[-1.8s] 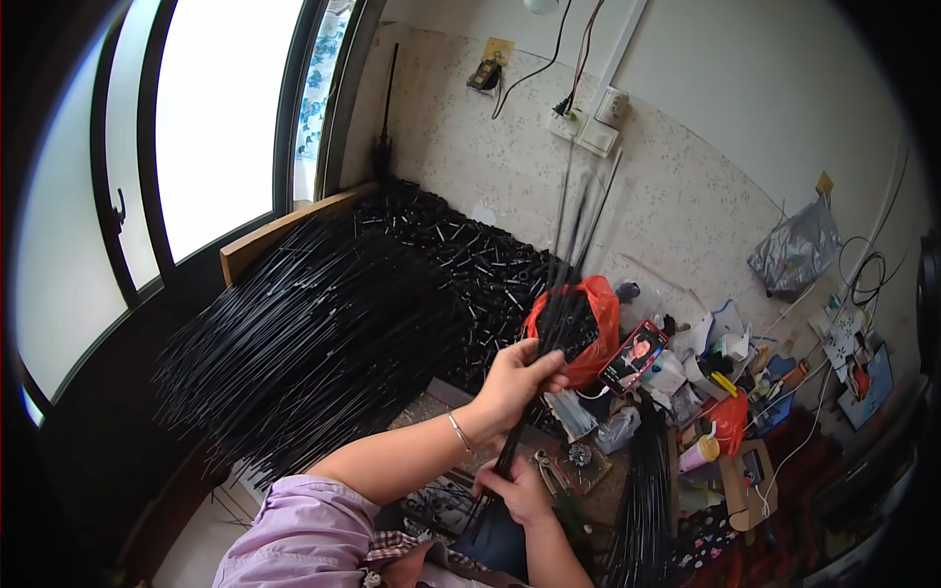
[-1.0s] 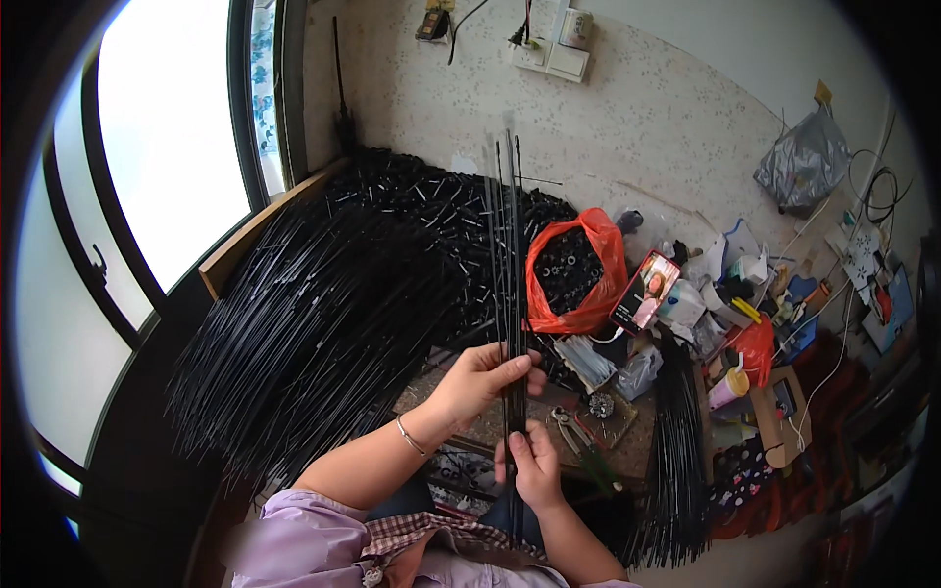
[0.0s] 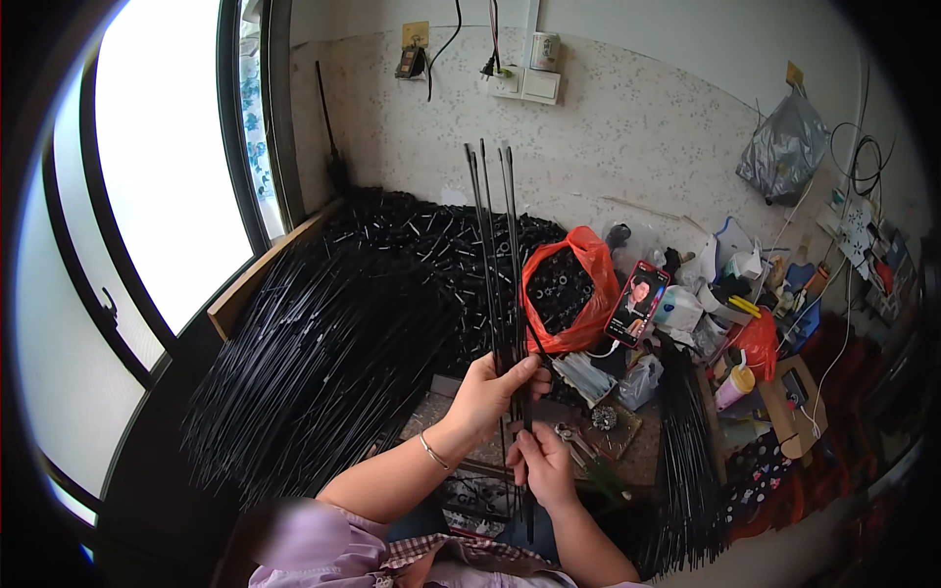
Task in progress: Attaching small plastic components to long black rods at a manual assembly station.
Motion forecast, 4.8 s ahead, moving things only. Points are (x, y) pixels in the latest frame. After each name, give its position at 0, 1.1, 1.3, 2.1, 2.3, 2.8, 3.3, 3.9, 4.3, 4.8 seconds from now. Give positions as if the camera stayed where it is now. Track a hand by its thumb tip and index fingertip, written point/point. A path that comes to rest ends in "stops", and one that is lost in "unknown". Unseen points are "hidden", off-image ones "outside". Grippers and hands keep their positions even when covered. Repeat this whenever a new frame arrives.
bundle of long black rods: (512, 350) (531, 445) (510, 441) (504, 435) (507, 435) (508, 430) (504, 407) (506, 405) (504, 400) (504, 409)
left hand: (541, 372)/(545, 364) (524, 517)/(527, 507) (527, 495)/(534, 472) (527, 508)/(553, 485) (524, 506)/(548, 483) (528, 493)/(534, 476) (552, 481)/(565, 464) (541, 478)/(554, 468) (545, 450)/(551, 439) (556, 458)/(562, 445)
right hand: (531, 448)/(525, 442) (581, 377)/(546, 389) (598, 375)/(578, 378) (561, 440)/(535, 431) (529, 495)/(524, 476) (533, 466)/(527, 456) (553, 458)/(537, 401) (591, 403)/(592, 400) (580, 437)/(571, 424) unknown

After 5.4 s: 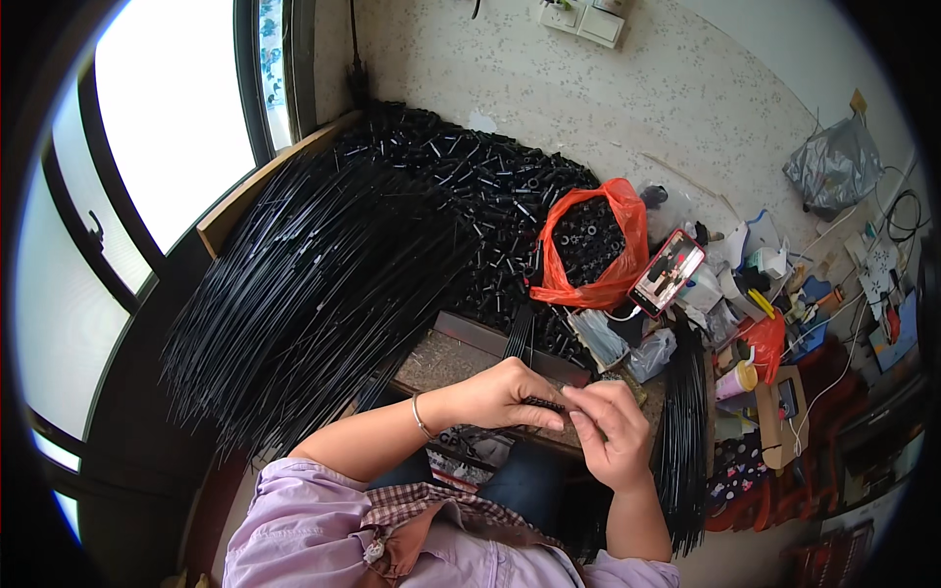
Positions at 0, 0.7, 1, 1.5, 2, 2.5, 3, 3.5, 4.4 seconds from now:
bundle of long black rods: (516, 360) (504, 394) (496, 390) (493, 400) (490, 406) (490, 405) (497, 408) stops
left hand: (566, 443)/(571, 424) (488, 459)/(522, 409) (472, 462)/(507, 427) (471, 468)/(504, 434) (469, 484)/(502, 439) (464, 474)/(505, 438) (469, 486)/(512, 435) (473, 484)/(516, 438) (479, 487)/(514, 435)
right hand: (584, 427)/(581, 403) (509, 489)/(492, 477) (610, 359)/(613, 357) (553, 382)/(548, 375) (555, 380)/(546, 375) (549, 377)/(545, 372) (565, 389)/(562, 383) (558, 382)/(555, 378) (556, 380)/(551, 374)

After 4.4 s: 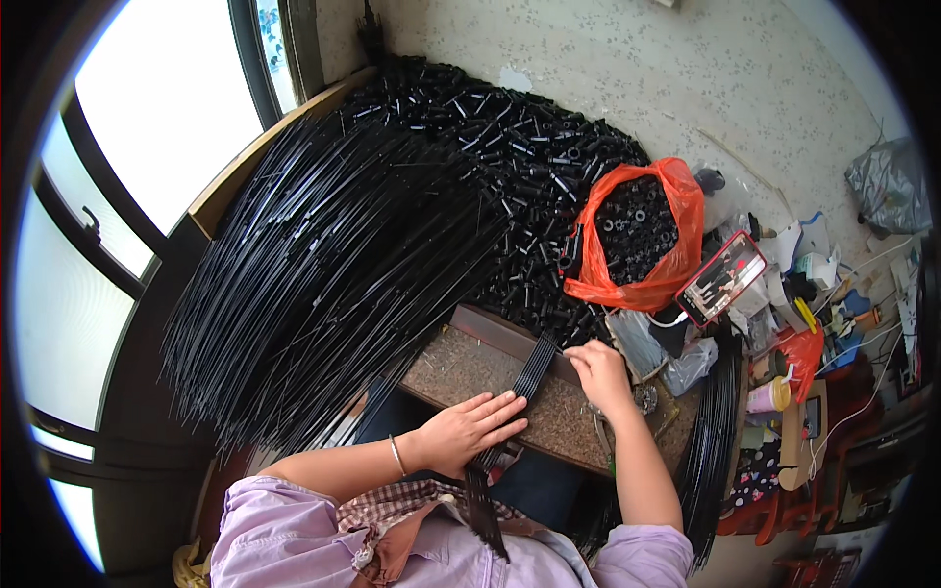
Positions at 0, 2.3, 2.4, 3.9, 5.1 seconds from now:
left hand: (493, 483)/(534, 432) (467, 492)/(524, 447) (466, 492)/(524, 446) (468, 487)/(525, 442) (505, 492)/(536, 433)
right hand: (585, 373)/(579, 367) (590, 381)/(582, 375) (589, 381)/(581, 374) (584, 367)/(579, 365) (554, 496)/(532, 476)

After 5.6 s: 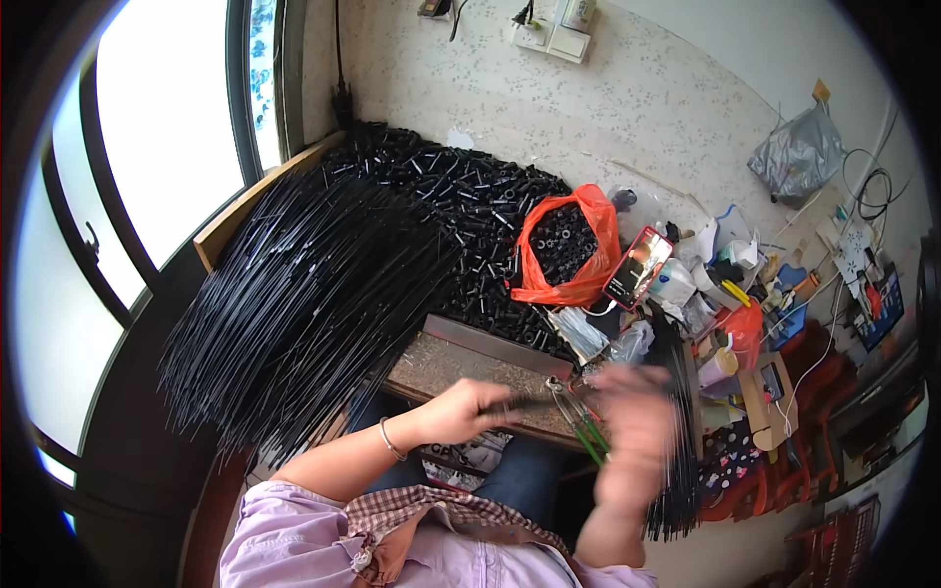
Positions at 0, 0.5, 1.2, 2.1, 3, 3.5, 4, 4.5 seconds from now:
bundle of long black rods: (526, 403) (523, 374) (498, 411) (489, 471) (488, 466) (482, 475) stops
black plastic sleeve: hidden hidden hidden hidden (501, 303) (450, 379) (463, 380) (476, 381)
left hand: (522, 436)/(522, 422) (483, 363)/(507, 372) (543, 379)/(545, 377) (509, 261)/(516, 247) (498, 325)/(497, 320) (462, 392)/(465, 381) (503, 345)/(502, 346) (480, 391)/(482, 377)
right hand: (640, 471)/(624, 425) (612, 373)/(582, 365) (507, 426)/(490, 422) (522, 438)/(515, 431) (528, 427)/(521, 427) stops

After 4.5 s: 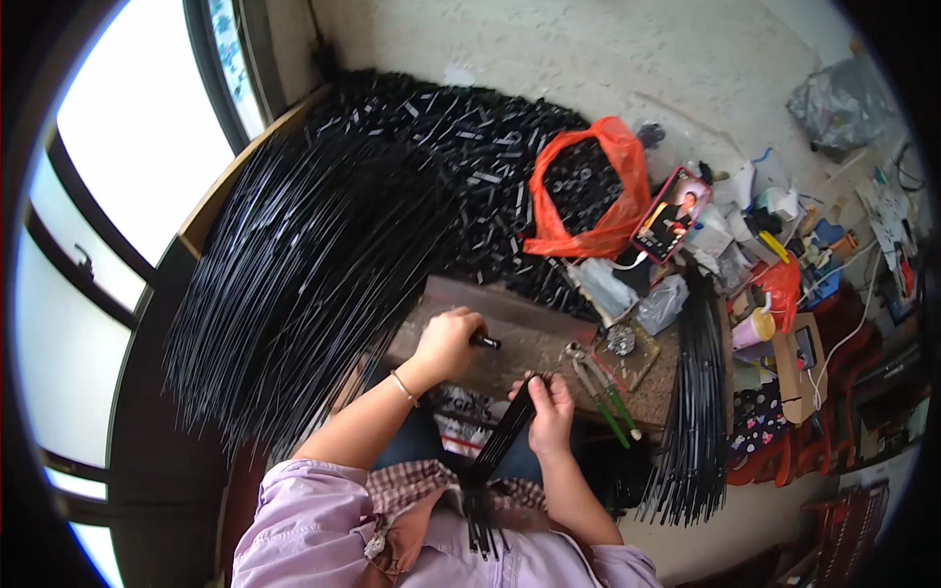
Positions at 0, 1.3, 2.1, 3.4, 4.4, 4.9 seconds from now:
bundle of long black rods: (497, 444) (477, 469) stops
black plastic sleeve: (485, 341) (450, 363) (448, 363) (446, 374) (511, 350) (511, 355)
left hand: (490, 352)/(491, 337) (490, 398)/(494, 385) (490, 395)/(496, 381) (483, 416)/(486, 404) (517, 379)/(508, 370) (512, 387)/(511, 371)
right hand: (546, 390)/(541, 390) (514, 404)/(522, 396) (515, 403)/(520, 397) (504, 416)/(487, 412) (516, 408)/(514, 408) (519, 410)/(511, 406)

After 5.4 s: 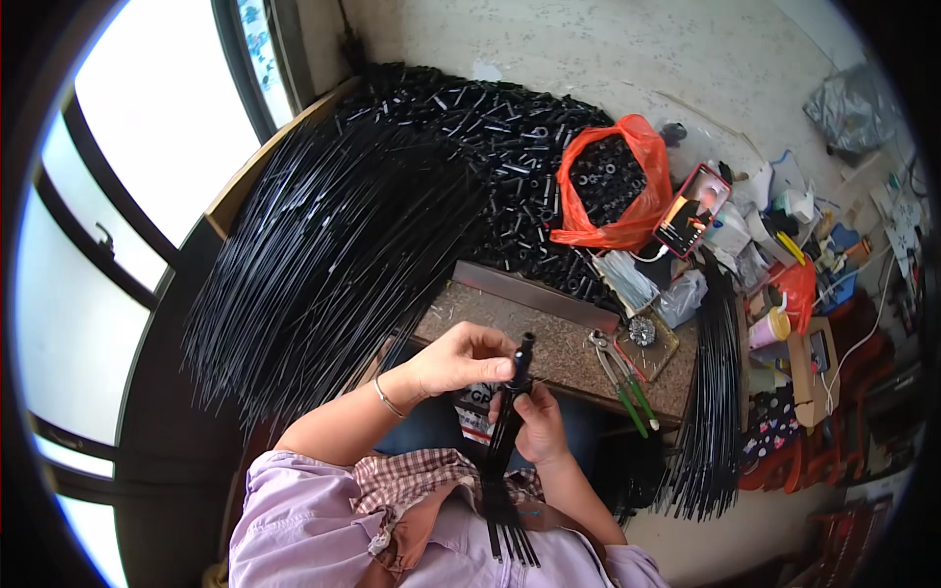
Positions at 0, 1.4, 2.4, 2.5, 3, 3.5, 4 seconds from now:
bundle of long black rods: (498, 453) (511, 399) (510, 374) (512, 373) (504, 380) (504, 387) (526, 353)
black plastic sleeve: (522, 362) (548, 348) (529, 331) (531, 332) (525, 339) (519, 355) (551, 342)
left hand: (524, 393)/(531, 374) (551, 395)/(548, 360) (541, 406)/(548, 356) (542, 406)/(549, 356) (541, 400)/(538, 385) (530, 406)/(539, 384) (558, 398)/(565, 363)
right hand: (531, 406)/(527, 404) (535, 398)/(545, 383) (566, 389)/(568, 379) (556, 397)/(559, 392) (551, 401)/(562, 394) (524, 398)/(549, 370) (610, 411)/(631, 388)

